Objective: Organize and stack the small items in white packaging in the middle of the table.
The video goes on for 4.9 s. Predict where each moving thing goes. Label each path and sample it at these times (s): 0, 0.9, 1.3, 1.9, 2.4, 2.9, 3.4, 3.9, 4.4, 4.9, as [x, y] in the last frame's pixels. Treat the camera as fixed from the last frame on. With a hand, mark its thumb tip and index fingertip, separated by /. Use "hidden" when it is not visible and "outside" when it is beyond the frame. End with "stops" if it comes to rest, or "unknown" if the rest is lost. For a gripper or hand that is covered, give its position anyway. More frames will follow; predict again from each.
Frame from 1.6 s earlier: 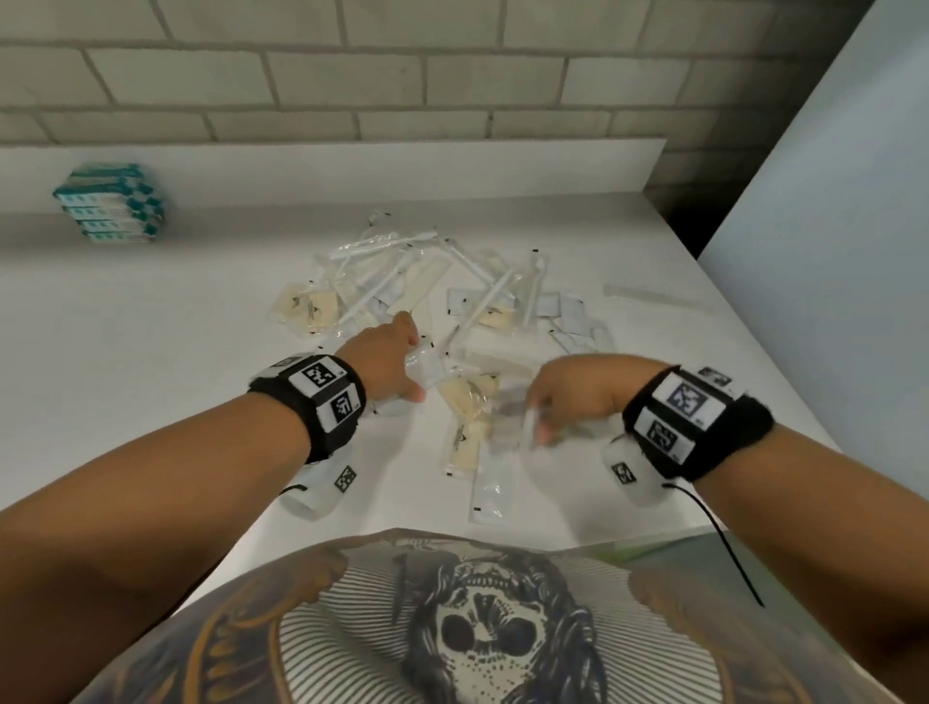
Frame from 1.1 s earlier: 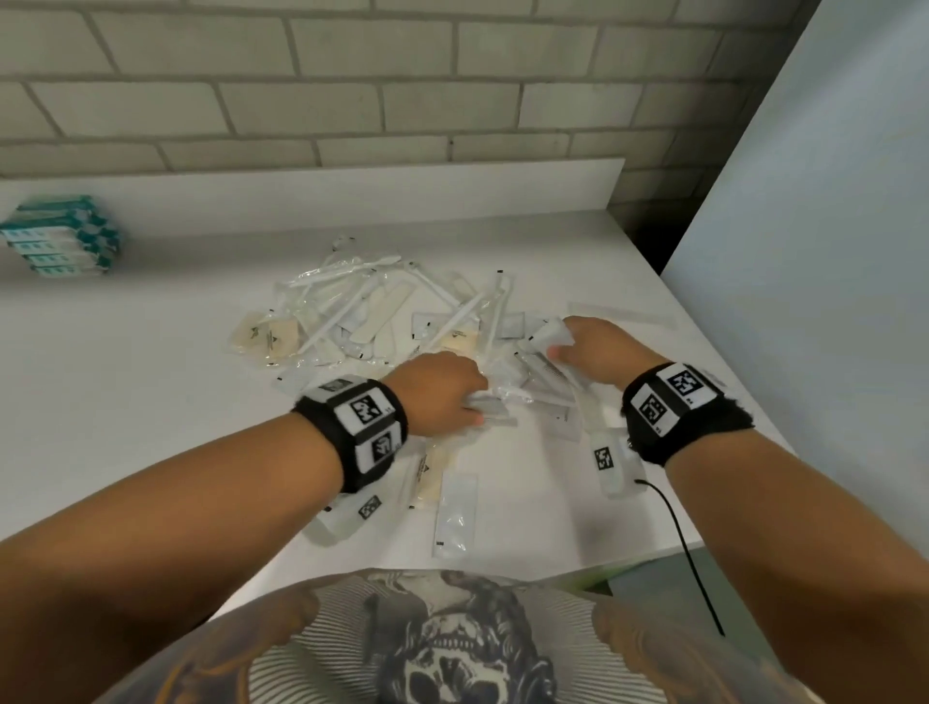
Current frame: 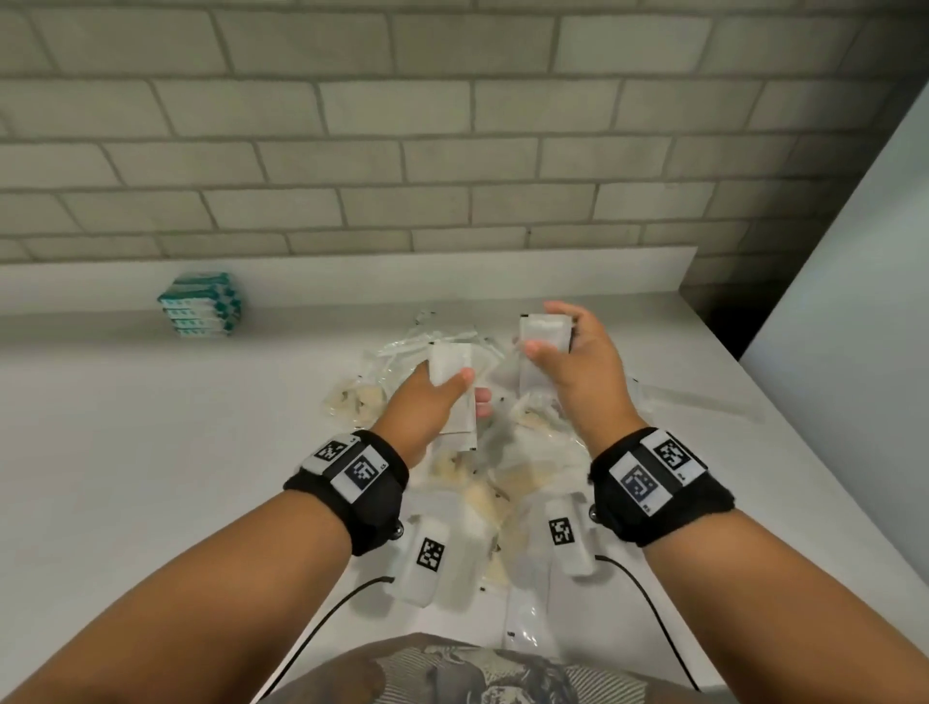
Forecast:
stack of white sachets: [454, 389] [316, 392] [251, 404] [217, 396] [195, 379] [182, 393] [277, 309] [277, 336] [196, 393] [197, 386]
left hand: [472, 365]/[472, 362] [306, 378]/[319, 362] [260, 390]/[280, 377] [226, 409]/[247, 383] [172, 369]/[221, 376] [163, 362]/[174, 343] [190, 363]/[202, 344] [130, 354]/[182, 380] [174, 422]/[163, 360] [159, 407]/[160, 372]
right hand: [523, 346]/[538, 316] [385, 362]/[399, 340] [272, 419]/[305, 401] [218, 404]/[235, 395] [201, 365]/[198, 351] [235, 380]/[235, 368] [264, 298]/[264, 297] [251, 337]/[279, 310] [171, 394]/[187, 364] [182, 395]/[169, 375]

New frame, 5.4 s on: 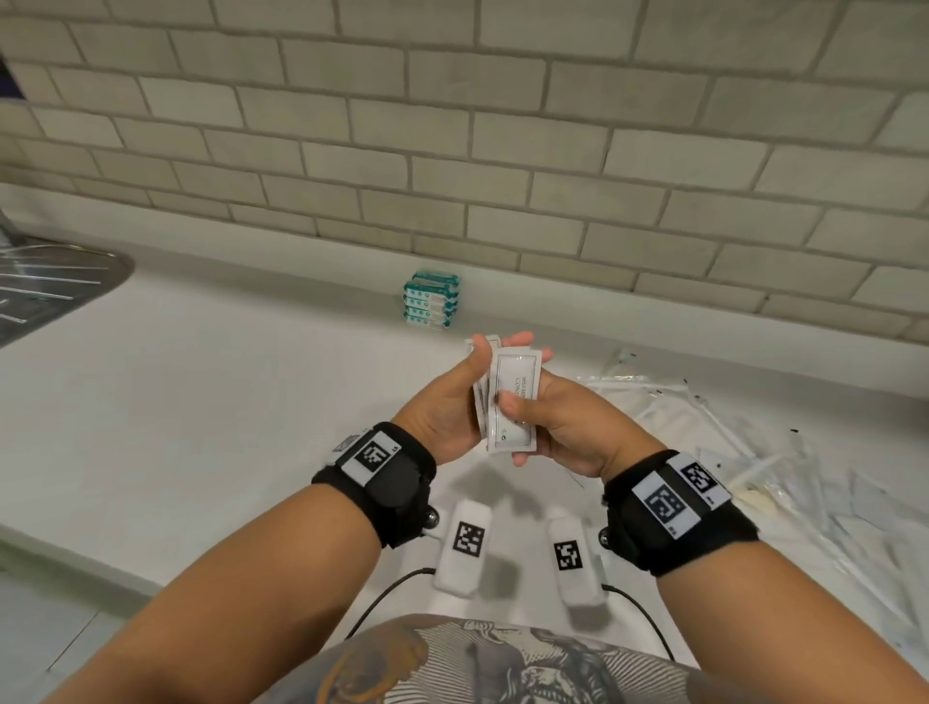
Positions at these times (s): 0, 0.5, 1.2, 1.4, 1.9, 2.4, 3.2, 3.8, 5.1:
stack of white sachets: [509, 398] [528, 425] [519, 419] [491, 383] [468, 482] [463, 478] [468, 409] [508, 326] [497, 319]
left hand: [498, 332]/[533, 343] [546, 404]/[556, 383] [543, 391]/[554, 395] [503, 361]/[514, 350] [460, 452]/[459, 408] [441, 494]/[470, 451] [451, 419]/[462, 393] [487, 323]/[488, 304] [475, 300]/[477, 313]
right hand: [494, 394]/[477, 379] [526, 508]/[537, 352] [503, 459]/[504, 336] [511, 377]/[521, 360] [485, 477]/[483, 477] [472, 514]/[479, 468] [483, 430]/[487, 404] [522, 327]/[512, 307] [521, 320]/[519, 314]

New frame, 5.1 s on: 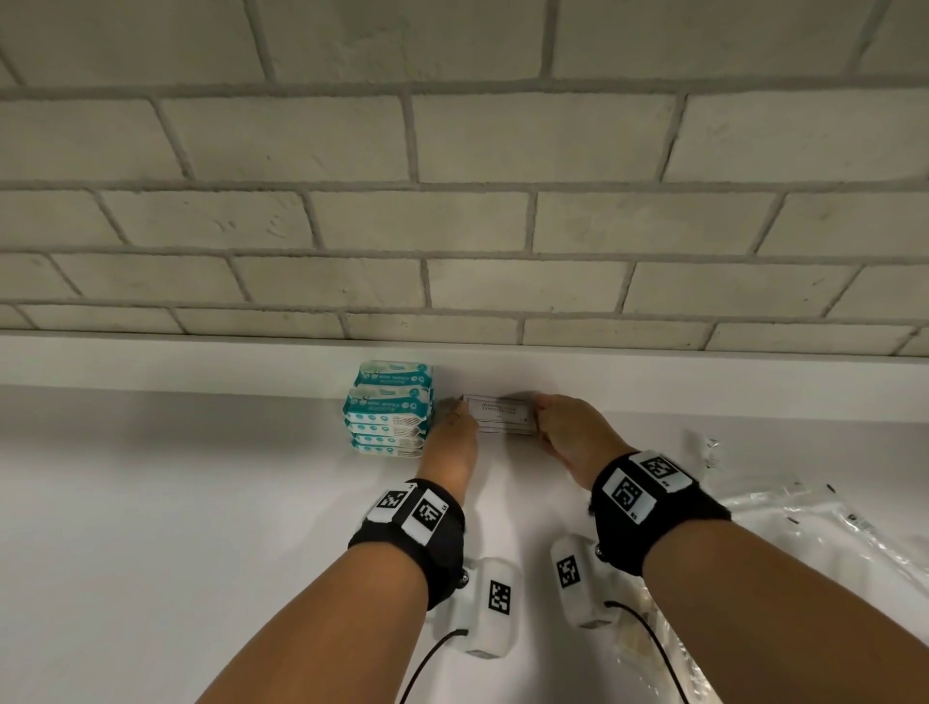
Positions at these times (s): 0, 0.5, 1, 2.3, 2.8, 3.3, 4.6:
cream item in clear wrapper: [649, 631] [649, 631] outside hidden hidden hidden hidden
cream item in clear wrapper: [704, 660] [704, 660] outside hidden hidden hidden hidden
bunch of long white items in clear wrappers: [813, 530] [813, 530] [813, 530] [813, 530] [894, 586] outside outside
left hand: [463, 403]/[465, 411] [603, 526]/[584, 467] outside outside/[664, 603] outside/[676, 645] outside/[694, 650] outside/[871, 650]
right hand: [540, 421]/[530, 401] [624, 478]/[599, 457] outside/[782, 668] outside outside outside outside

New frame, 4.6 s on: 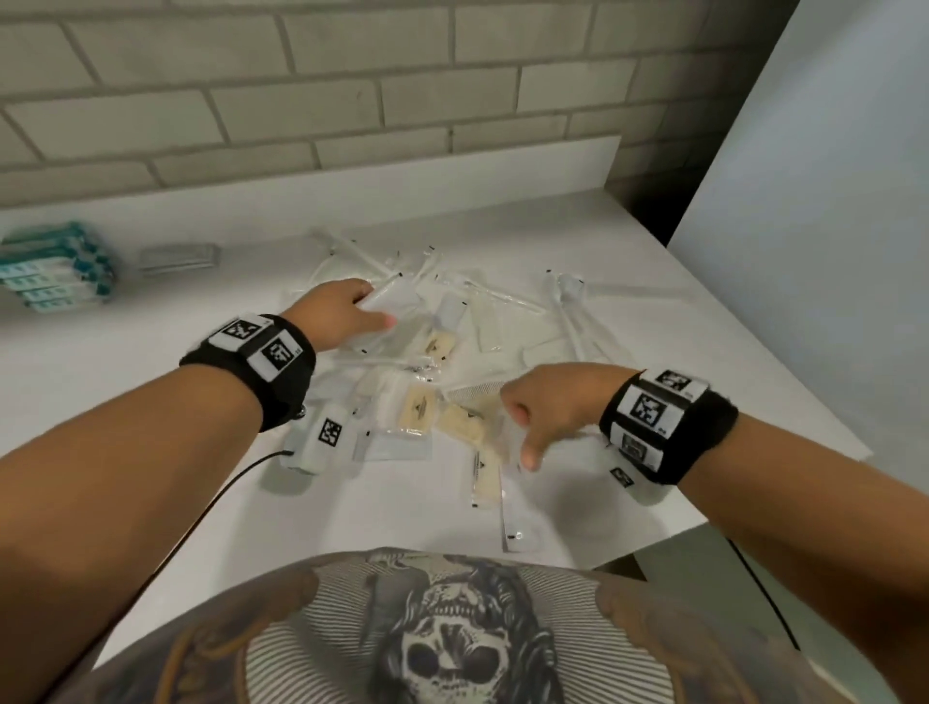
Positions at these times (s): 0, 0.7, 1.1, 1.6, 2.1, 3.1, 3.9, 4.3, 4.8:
stack of white sachets: [389, 302] [484, 453] [465, 382] [545, 375] [551, 408] [385, 278] [198, 309] [133, 339] [172, 336]
left hand: [395, 317]/[375, 305] [479, 470]/[492, 473] [481, 402]/[467, 406] [523, 371]/[536, 346] [514, 324]/[505, 317] [411, 301]/[422, 284] [202, 317]/[228, 304] [136, 297]/[202, 314] [139, 319]/[119, 299]
right hand: [524, 471]/[527, 426] [560, 474]/[553, 422] [577, 388]/[575, 380] [560, 384]/[554, 366] [558, 403]/[542, 380] [393, 292]/[421, 278] [270, 309]/[287, 311] [221, 307]/[188, 304] [277, 282]/[300, 315]

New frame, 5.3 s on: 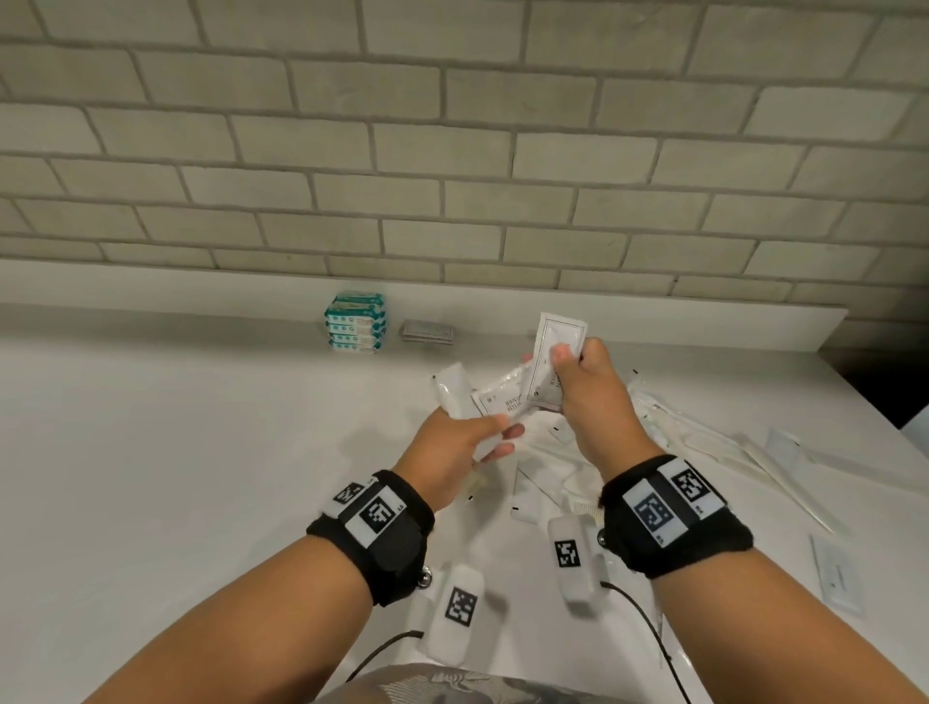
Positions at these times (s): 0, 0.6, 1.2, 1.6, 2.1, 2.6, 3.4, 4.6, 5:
stack of white sachets: [523, 380] [508, 376] [494, 395] [458, 398] [499, 385] [503, 390] [473, 398] [421, 388] [382, 392]
left hand: [507, 417]/[513, 405] [495, 394]/[508, 396] [478, 381]/[498, 401] [448, 389]/[449, 368] [473, 398]/[473, 385] [440, 351]/[457, 390] [451, 358]/[427, 319] [443, 377]/[450, 357] [380, 369]/[382, 355]
right hand: [552, 339]/[548, 348] [523, 362]/[551, 341] [497, 402]/[495, 381] [505, 410]/[500, 400] [497, 377]/[503, 353] [491, 415]/[498, 369] [465, 405]/[460, 378] [405, 422]/[443, 315] [389, 398]/[389, 399]

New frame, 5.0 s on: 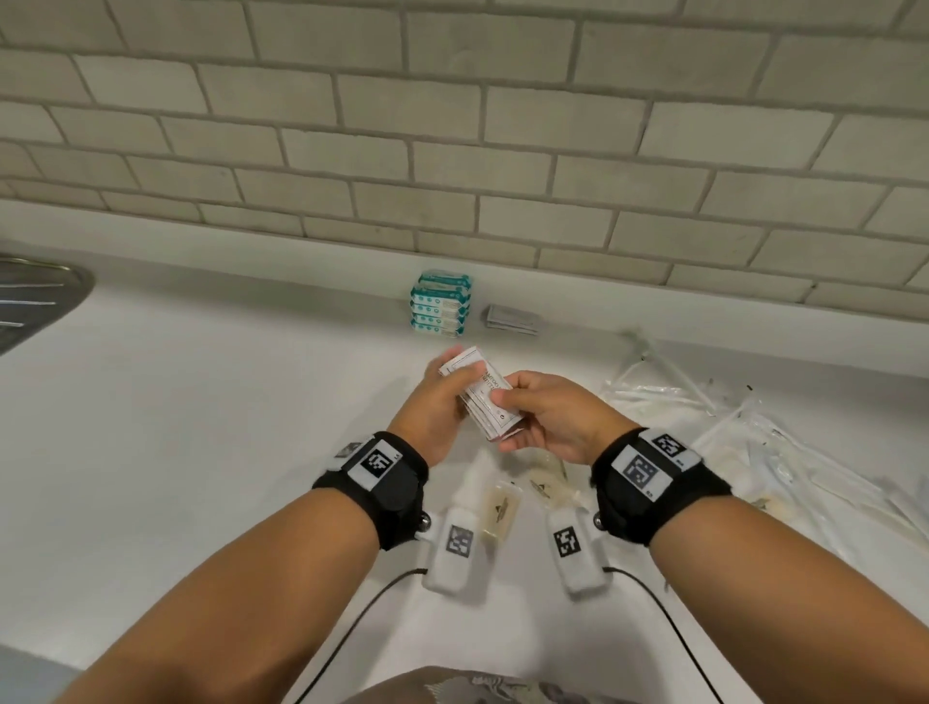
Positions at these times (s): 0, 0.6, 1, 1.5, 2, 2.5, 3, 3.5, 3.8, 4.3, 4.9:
stack of white sachets: [483, 392] [457, 414] [479, 390] [516, 348] [513, 348] [514, 351] [509, 345] stops
white sachet: hidden hidden hidden hidden hidden hidden hidden hidden [654, 493] [650, 515] [743, 605]
white sachet: hidden hidden hidden hidden hidden hidden hidden hidden hidden [672, 486] [819, 622]
left hand: [481, 365]/[480, 348] [443, 429]/[456, 405] [465, 403]/[478, 372] [503, 361]/[507, 337] [501, 358]/[506, 338] [501, 367]/[507, 340] [530, 424]/[536, 403] [642, 526]/[629, 517] [625, 506]/[624, 490] [644, 530]/[622, 511] [715, 609]/[717, 593]
right hand: [489, 398]/[488, 398] [462, 439]/[473, 402] [491, 408]/[495, 383] [518, 366]/[527, 341] [521, 367]/[524, 343] [523, 379]/[530, 334] [609, 430]/[614, 425] [639, 515]/[666, 494] [668, 522]/[671, 491] [685, 512]/[686, 505] [838, 669]/[804, 610]

